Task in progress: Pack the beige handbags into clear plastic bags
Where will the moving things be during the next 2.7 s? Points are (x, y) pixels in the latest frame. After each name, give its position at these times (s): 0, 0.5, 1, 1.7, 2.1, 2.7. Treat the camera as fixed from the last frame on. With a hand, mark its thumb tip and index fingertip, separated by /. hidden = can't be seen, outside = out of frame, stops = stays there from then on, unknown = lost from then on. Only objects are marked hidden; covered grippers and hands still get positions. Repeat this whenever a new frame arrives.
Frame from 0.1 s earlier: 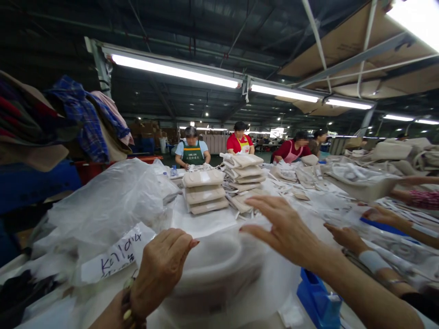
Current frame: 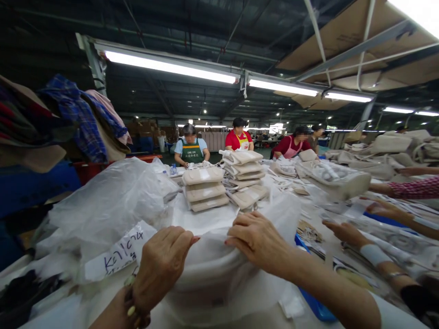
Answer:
beige handbag in clear plastic bag: (214, 270) (209, 261) (205, 275) (218, 282) (222, 296) (222, 297)
left hand: (195, 239)/(193, 247) (198, 253)/(188, 242) (180, 301)/(189, 279) outside/(187, 318) unknown
right hand: (227, 244)/(231, 236) (226, 225)/(236, 227) (239, 285)/(228, 244) (239, 320)/(226, 307) outside outside

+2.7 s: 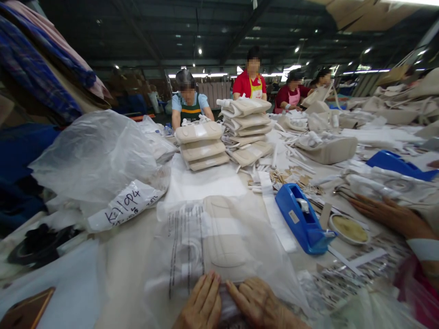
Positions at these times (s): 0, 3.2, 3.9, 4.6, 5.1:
left hand: (213, 307)/(221, 295) (214, 295)/(231, 284) (219, 309)/(220, 317) (209, 286)/(213, 300) (211, 268)/(209, 278)
right hand: (240, 296)/(227, 284) (268, 213)/(264, 202) (246, 317)/(234, 301) (240, 285)/(247, 296) (235, 268)/(242, 282)

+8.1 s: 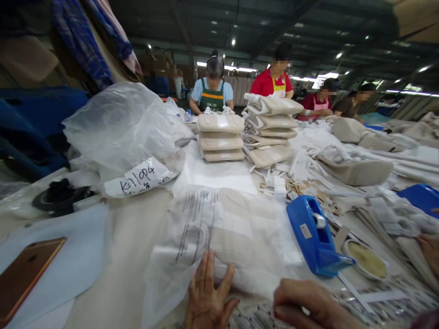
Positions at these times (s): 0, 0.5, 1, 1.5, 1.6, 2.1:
beige handbag in clear plastic bag: (226, 236) (220, 231) stops
left hand: (240, 295)/(233, 265) (239, 294)/(231, 265) (238, 294)/(231, 263) (225, 293)/(220, 266) (218, 306)/(219, 286) (136, 286)/(150, 288)
right hand: (278, 310)/(276, 319) (222, 263)/(224, 266) (226, 254)/(237, 251) (221, 292)/(211, 271) (220, 295)/(212, 272) (222, 288)/(213, 271)

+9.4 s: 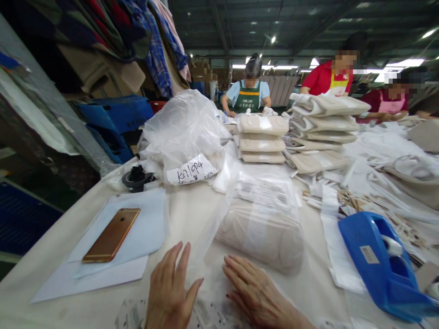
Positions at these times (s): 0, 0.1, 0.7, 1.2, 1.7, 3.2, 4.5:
left hand: (199, 278)/(192, 254) (192, 265)/(192, 259) (219, 274)/(225, 277) (232, 287)/(236, 282) (198, 318)/(202, 294) (214, 261)/(226, 260) (210, 278)/(228, 255)
right hand: (231, 297)/(223, 270) (214, 296)/(209, 263) (208, 296)/(202, 284) (223, 313)/(210, 308) (223, 265)/(212, 257) (227, 289)/(215, 281) (321, 309)/(296, 282)

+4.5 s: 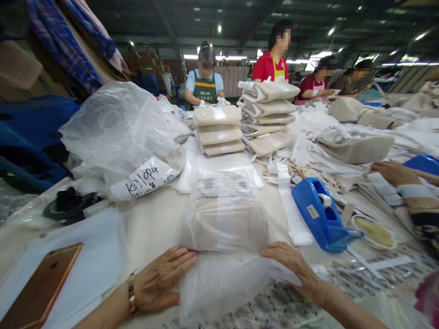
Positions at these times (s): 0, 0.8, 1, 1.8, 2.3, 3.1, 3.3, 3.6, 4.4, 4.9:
beige handbag in clear plastic bag: (226, 222) (228, 219) (228, 222) (229, 220) (228, 219) (228, 218) (229, 218) (232, 218) stops
left hand: (182, 290)/(196, 259) (188, 242)/(190, 247) (187, 234)/(186, 247) (189, 224)/(189, 231) (192, 221)/(188, 227) (215, 225)/(224, 217) (231, 218)/(228, 217) (229, 216)/(227, 215) (232, 219)/(227, 214) (232, 218)/(227, 214)
right hand: (280, 275)/(262, 259) (270, 250)/(265, 253) (270, 238)/(273, 255) (269, 231)/(272, 247) (266, 231)/(270, 241) (254, 235)/(238, 226) (259, 232)/(244, 224) (301, 231)/(292, 219) (365, 223)/(361, 230) (362, 251)/(361, 262)

